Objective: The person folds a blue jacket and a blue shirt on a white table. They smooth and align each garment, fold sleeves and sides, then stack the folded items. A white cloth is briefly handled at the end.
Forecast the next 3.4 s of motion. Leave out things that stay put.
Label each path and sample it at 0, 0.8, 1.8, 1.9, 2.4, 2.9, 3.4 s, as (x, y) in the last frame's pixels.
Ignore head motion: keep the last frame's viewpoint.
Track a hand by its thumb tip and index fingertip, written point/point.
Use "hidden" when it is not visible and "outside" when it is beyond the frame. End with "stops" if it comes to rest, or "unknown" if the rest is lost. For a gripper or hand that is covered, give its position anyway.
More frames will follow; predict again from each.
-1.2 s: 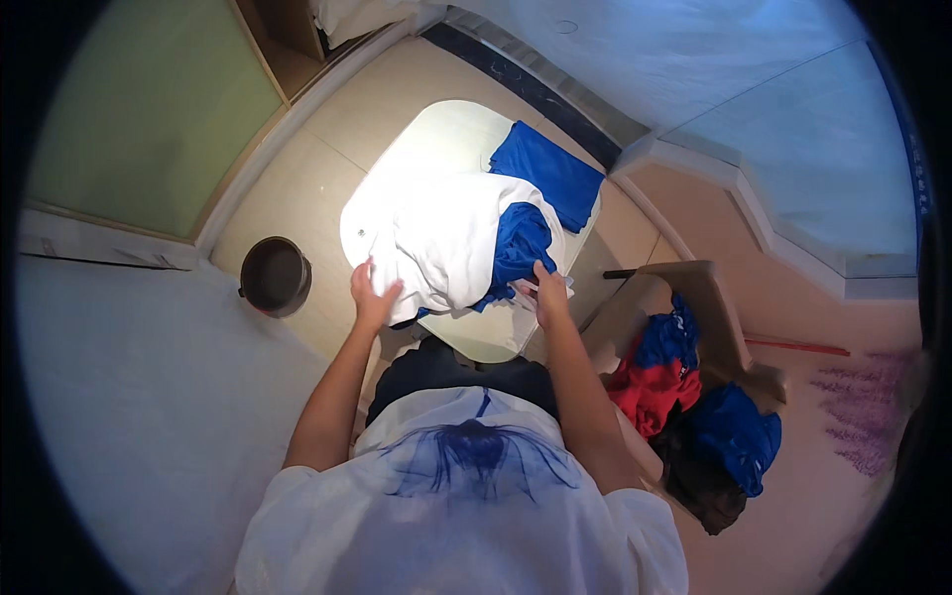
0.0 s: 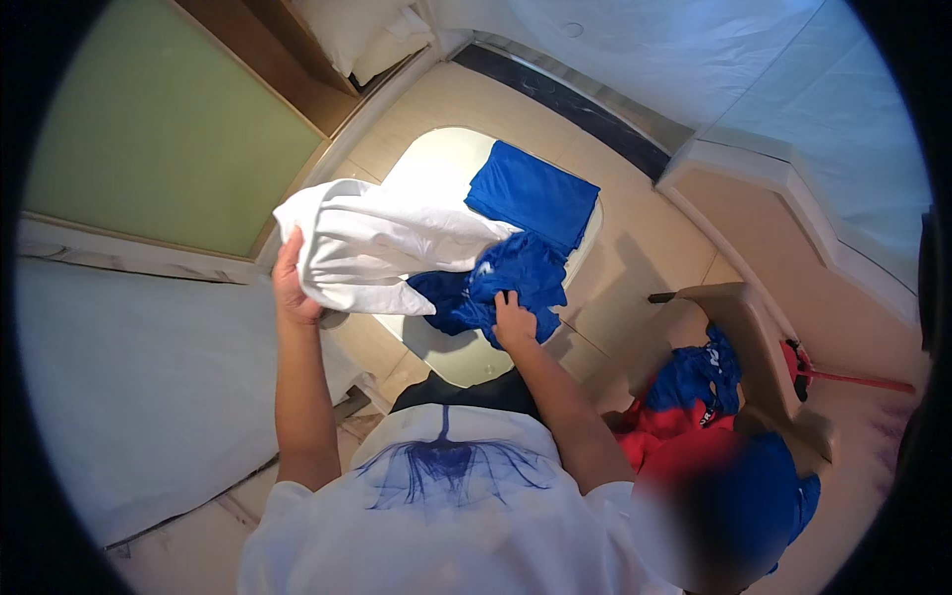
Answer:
white cloth: (379, 245) (293, 236) (376, 245) (360, 247) (404, 294) (663, 324) (782, 401)
crumpled blue garment: (503, 289) (500, 312) (500, 303) (500, 303) (500, 303) (500, 303) (504, 314)
left hand: (290, 232)/(317, 217) (165, 223)/(188, 184) (323, 264)/(330, 238) (353, 278)/(362, 250) (395, 307)/(406, 292) (514, 312)/(519, 306) (496, 308)/(492, 281)
right hand: (493, 324)/(499, 297) (506, 316)/(507, 294) (386, 272)/(383, 234) (366, 290)/(351, 254) (410, 337)/(416, 287) (659, 350)/(679, 338) (775, 382)/(781, 397)

